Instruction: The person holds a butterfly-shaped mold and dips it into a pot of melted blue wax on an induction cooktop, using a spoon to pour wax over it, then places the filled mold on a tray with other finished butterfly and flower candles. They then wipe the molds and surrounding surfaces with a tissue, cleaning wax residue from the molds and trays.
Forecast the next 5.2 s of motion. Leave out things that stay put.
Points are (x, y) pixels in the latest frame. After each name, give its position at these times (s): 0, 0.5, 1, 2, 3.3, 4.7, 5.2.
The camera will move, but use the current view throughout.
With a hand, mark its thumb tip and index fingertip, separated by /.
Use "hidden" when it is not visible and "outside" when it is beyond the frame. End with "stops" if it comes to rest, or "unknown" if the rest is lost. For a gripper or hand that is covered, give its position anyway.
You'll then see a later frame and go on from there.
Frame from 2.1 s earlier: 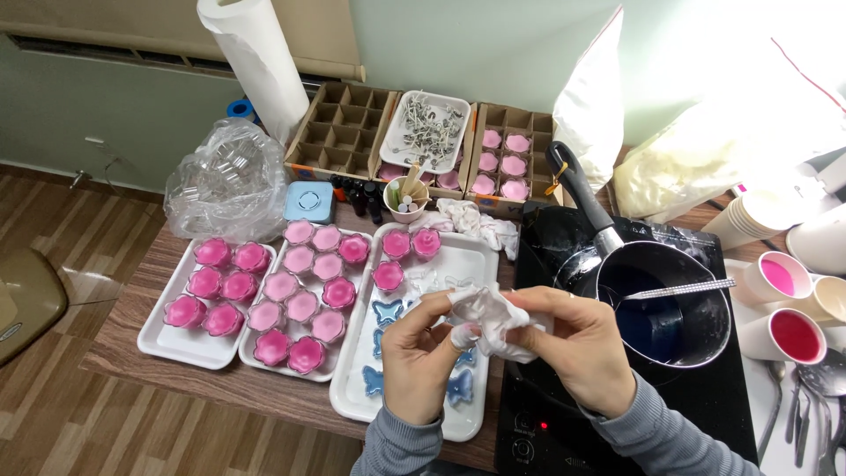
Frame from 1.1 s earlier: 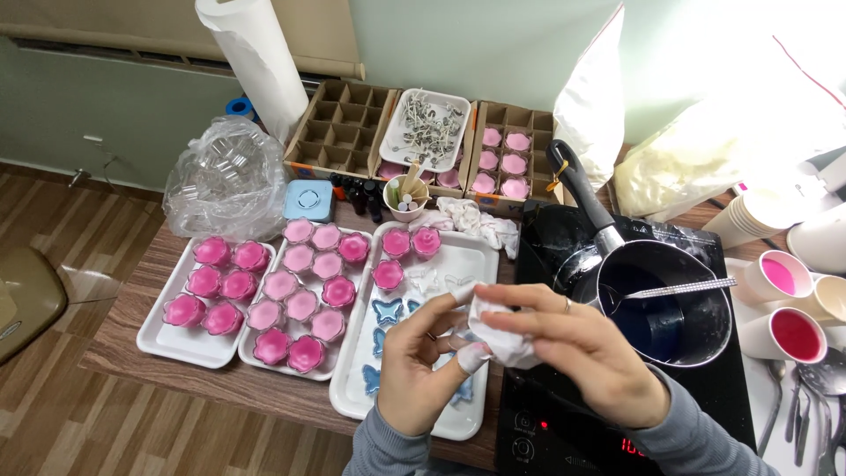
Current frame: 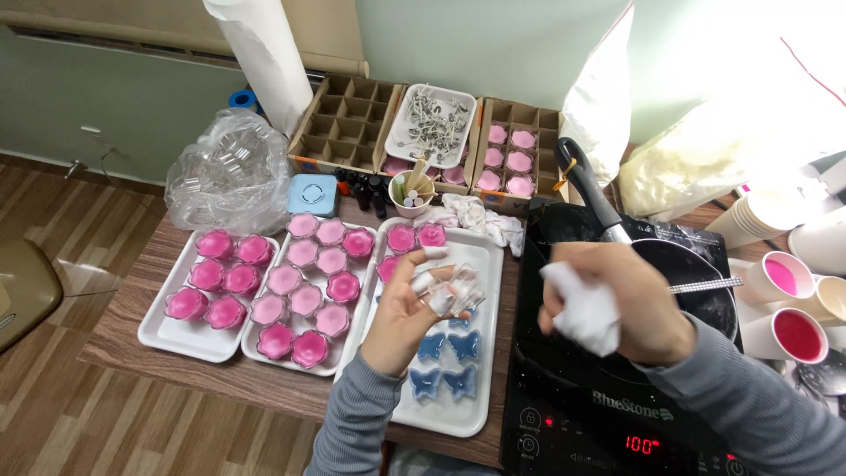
white tissue: (584, 309) (501, 318) (489, 274) (457, 263) (504, 308) (491, 308) (523, 249)
clear butterfly mold: (451, 290) (445, 273) (455, 253) (446, 242) (456, 260) stops
clear butterfly mold: hidden hidden (438, 285) (430, 268) (454, 329) (458, 364) (434, 349)
left hand: (450, 295)/(444, 253) (446, 281)/(457, 263) (443, 292)/(442, 274) (440, 283)/(432, 266) (480, 348)/(453, 309) (476, 402)/(452, 345) (453, 370)/(433, 323)
right hand: (574, 259)/(561, 292) (461, 292)/(464, 282) (464, 252)/(467, 251) (461, 276)/(465, 265) (503, 296)/(480, 272) (508, 296)/(492, 302) (552, 227)/(554, 222)

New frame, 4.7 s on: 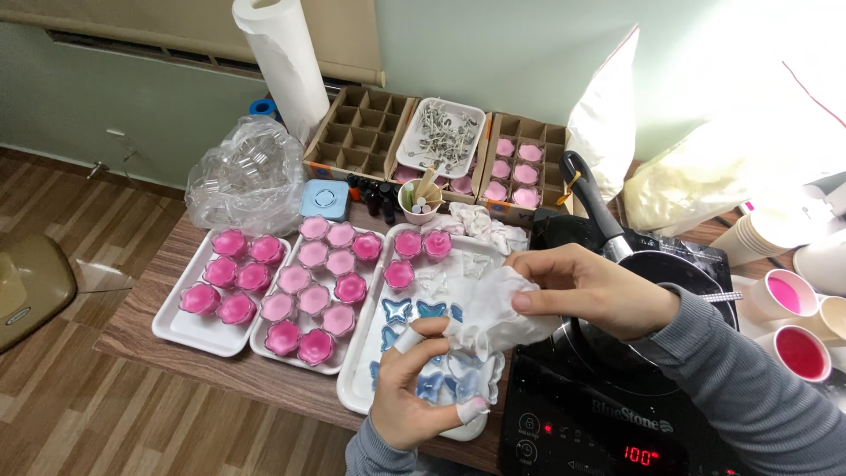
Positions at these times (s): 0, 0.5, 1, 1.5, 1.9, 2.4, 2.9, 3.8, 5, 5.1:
white tissue: (500, 312) (533, 256) (462, 297) (477, 285) (479, 275) (474, 275) (471, 283) (478, 267) (476, 324) (476, 324)
clear butterfly mold: (465, 368) (442, 351) (438, 340) (450, 336) (457, 337) (454, 337) (451, 336) (455, 323) (459, 340) (459, 340)
left hand: (482, 406)/(460, 348) (460, 374)/(441, 326) (461, 348)/(434, 310) (460, 339)/(448, 301) (457, 344)/(447, 304) (457, 342)/(447, 304) (479, 339)/(450, 306) (458, 327)/(445, 296) (474, 361)/(453, 317) (472, 359)/(451, 314)
right hand: (517, 301)/(501, 307) (562, 235)/(564, 230) (483, 359)/(450, 323) (466, 331)/(469, 317) (463, 327)/(466, 323) (462, 324)/(466, 322) (472, 322)/(477, 316) (465, 327)/(461, 305) (486, 314)/(476, 307) (488, 310)/(474, 302)

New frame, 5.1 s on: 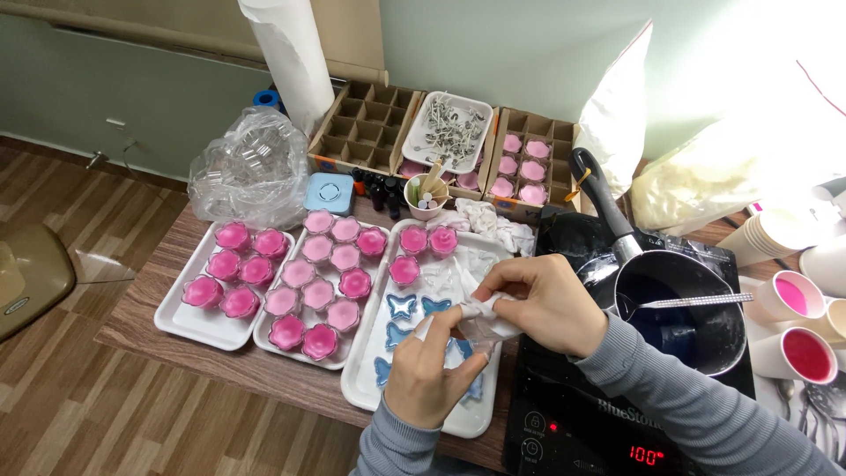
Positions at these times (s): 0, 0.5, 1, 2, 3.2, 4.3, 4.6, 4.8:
white tissue: (485, 317) (480, 291) (477, 303) (483, 302) (482, 297) (480, 302) (494, 293) (492, 306)
clear butterfly mold: (468, 333) (456, 323) (459, 320) (465, 315) (463, 316) (472, 327) (462, 318) (459, 314)
left hand: (480, 352)/(461, 307) (468, 339)/(437, 295) (476, 348)/(456, 299) (472, 342)/(463, 293) (477, 334)/(454, 286) (487, 343)/(454, 288) (472, 345)/(449, 285) (465, 336)/(452, 285)
right hand: (497, 304)/(483, 296) (509, 317)/(487, 286) (499, 352)/(474, 333) (484, 318)/(475, 282) (502, 307)/(479, 286) (491, 307)/(474, 293) (521, 282)/(497, 259) (540, 321)/(489, 296)

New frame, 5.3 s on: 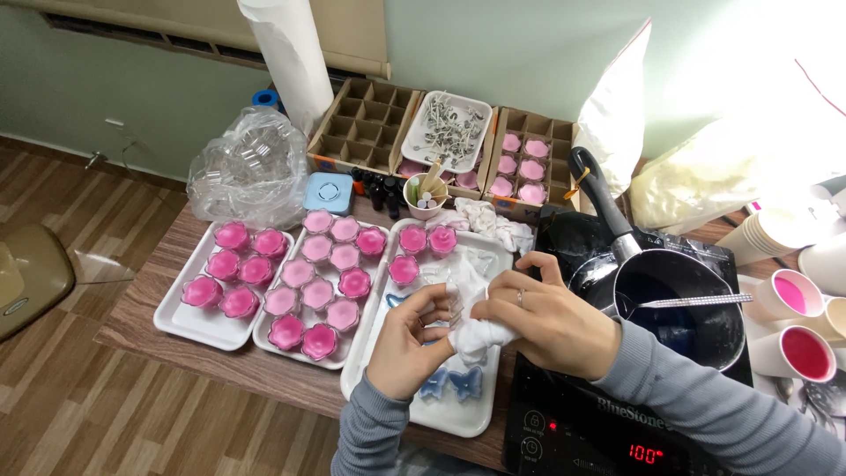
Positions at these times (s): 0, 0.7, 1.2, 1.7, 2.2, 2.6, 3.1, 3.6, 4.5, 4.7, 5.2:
white tissue: (476, 317) (533, 253) (542, 234) (539, 225) (539, 224) (537, 224) (526, 221) (476, 223) (487, 230) (477, 248) (451, 267)
clear butterfly mold: (456, 312) (467, 284) (476, 277) (484, 272) (487, 273) (486, 276) (477, 281) (477, 281) (477, 281) hidden hidden
clear butterfly mold: hidden hidden hidden hidden hidden hidden (451, 268) (449, 269) (442, 279) (444, 280) (431, 278)
left hand: (469, 337)/(457, 292) (464, 306)/(466, 270) (480, 293)/(473, 264) (481, 285)/(484, 257) (487, 282)/(489, 255) (477, 285)/(479, 262) (449, 277)/(446, 256) (440, 281)/(440, 258) (453, 311)/(421, 241) (461, 300)/(416, 247) (459, 297)/(417, 246)
right hand: (502, 333)/(475, 316) (527, 263)/(519, 239) (544, 243)/(541, 216) (535, 234)/(535, 212) (538, 235)/(534, 214) (534, 237)/(531, 216) (533, 224)/(521, 207) (485, 221)/(475, 205) (509, 234)/(490, 214) (514, 266)/(474, 239) (468, 303)/(439, 264)

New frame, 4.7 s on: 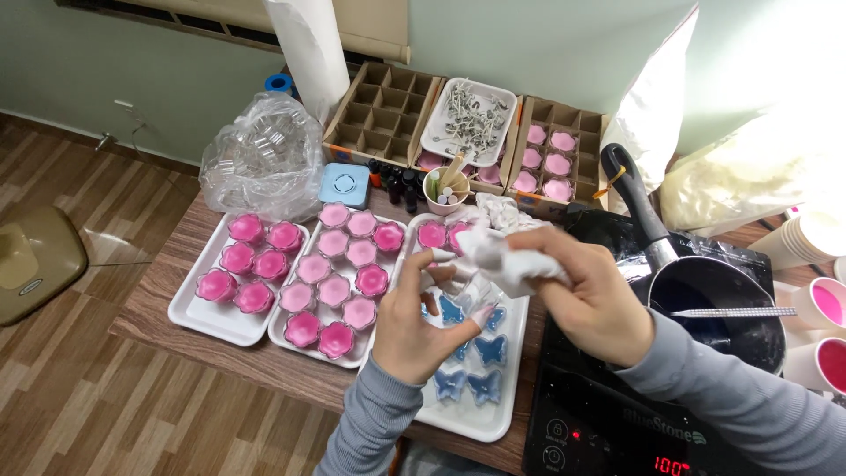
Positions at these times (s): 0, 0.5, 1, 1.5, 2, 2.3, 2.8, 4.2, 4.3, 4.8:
white tissue: (508, 259) (479, 281) (490, 288) (492, 275) (494, 268) (508, 261) (500, 296) (500, 304) (499, 302) (511, 289)
clear butterfly mold: (468, 291) (455, 290) (463, 288) (464, 286) (466, 286) (470, 300) (474, 309) (475, 309) (474, 309) (482, 292)
left hand: (487, 313)/(439, 255) (485, 310)/(441, 255) (491, 308)/(462, 269) (479, 302)/(447, 260) (490, 312)/(440, 256) (481, 325)/(454, 277) (478, 331)/(469, 284) (493, 342)/(465, 282) (489, 338)/(464, 280) (495, 315)/(471, 271)
right hand: (548, 281)/(505, 250) (496, 319)/(466, 277) (490, 300)/(486, 276) (478, 295)/(482, 267) (487, 284)/(481, 269) (507, 295)/(496, 259) (503, 303)/(495, 275) (505, 307)/(496, 291) (504, 305)/(499, 286) (525, 315)/(507, 290)

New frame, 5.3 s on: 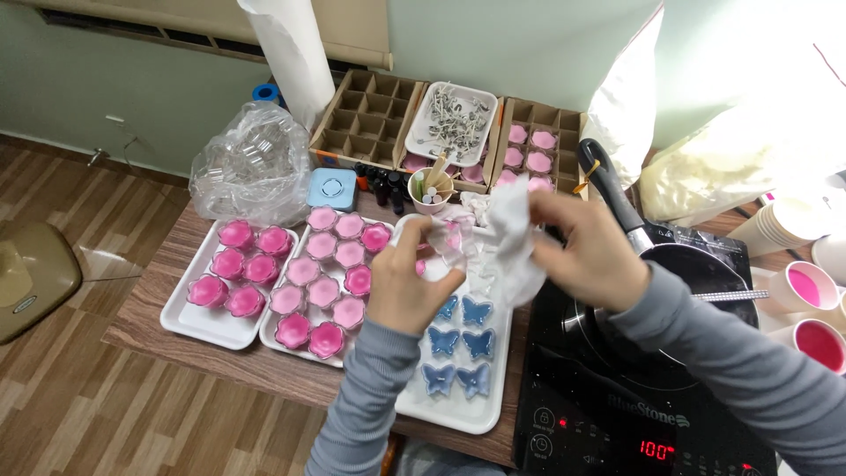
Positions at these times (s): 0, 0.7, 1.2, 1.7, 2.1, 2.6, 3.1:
white tissue: (513, 245) (552, 191) (554, 189) (529, 199) (524, 206) (533, 247) (589, 393)
clear butterfly mold: (451, 245) (501, 214) (481, 234) hidden hidden hidden hidden
left hand: (461, 262)/(436, 225) (503, 221)/(501, 194) (479, 241)/(478, 218) (442, 261)/(446, 250) (443, 261)/(443, 254) (468, 256)/(491, 236) (571, 393)/(568, 359)
right hand: (529, 241)/(508, 215) (560, 196)/(548, 163) (556, 196)/(545, 162) (531, 206)/(518, 173) (525, 212)/(511, 178) (553, 238)/(525, 215) (613, 453)/(615, 389)

